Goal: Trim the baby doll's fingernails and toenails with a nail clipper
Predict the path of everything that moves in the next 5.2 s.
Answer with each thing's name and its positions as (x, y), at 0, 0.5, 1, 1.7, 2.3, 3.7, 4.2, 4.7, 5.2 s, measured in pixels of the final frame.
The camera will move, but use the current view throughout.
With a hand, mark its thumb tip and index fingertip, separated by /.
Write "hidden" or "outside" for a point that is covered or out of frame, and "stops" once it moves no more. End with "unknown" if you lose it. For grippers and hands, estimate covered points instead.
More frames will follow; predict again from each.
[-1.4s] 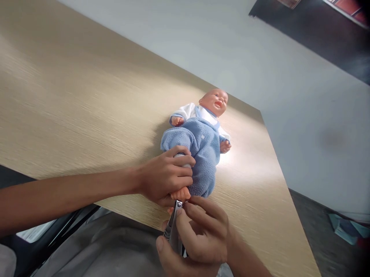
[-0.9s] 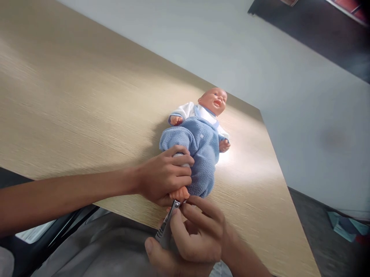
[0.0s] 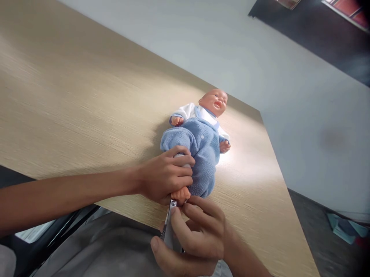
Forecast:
metal nail clipper: (170, 222) (167, 220) (186, 238) (211, 193) (211, 108) hidden (198, 114) (199, 113) (208, 111)
baby doll in blue overalls: (197, 142) (197, 143) (198, 144) (199, 145) (198, 142) (210, 119) (208, 122) (207, 120) (207, 116)
left hand: (188, 191)/(183, 187) (188, 191)/(183, 187) (191, 194)/(183, 187) (177, 217)/(179, 199) (183, 127)/(182, 123) (188, 119)/(195, 112) (190, 123)/(194, 114) (189, 123)/(194, 114) (190, 118)/(192, 111)
right hand: (180, 216)/(153, 236) (158, 236)/(153, 236) (181, 227)/(180, 234) (207, 194)/(220, 189) (208, 117)/(213, 102) unknown

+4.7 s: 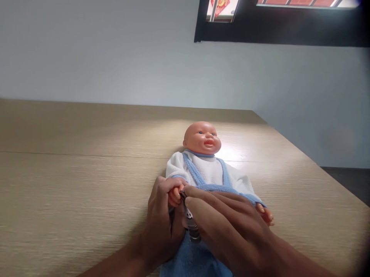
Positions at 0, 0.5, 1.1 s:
metal nail clipper: (190, 216) (203, 196) (202, 191)
left hand: (183, 201)/(184, 188) (180, 198)/(178, 191) (180, 189)/(180, 186)
right hand: (204, 213)/(187, 214) (203, 212)/(206, 187) (203, 205)/(209, 181)

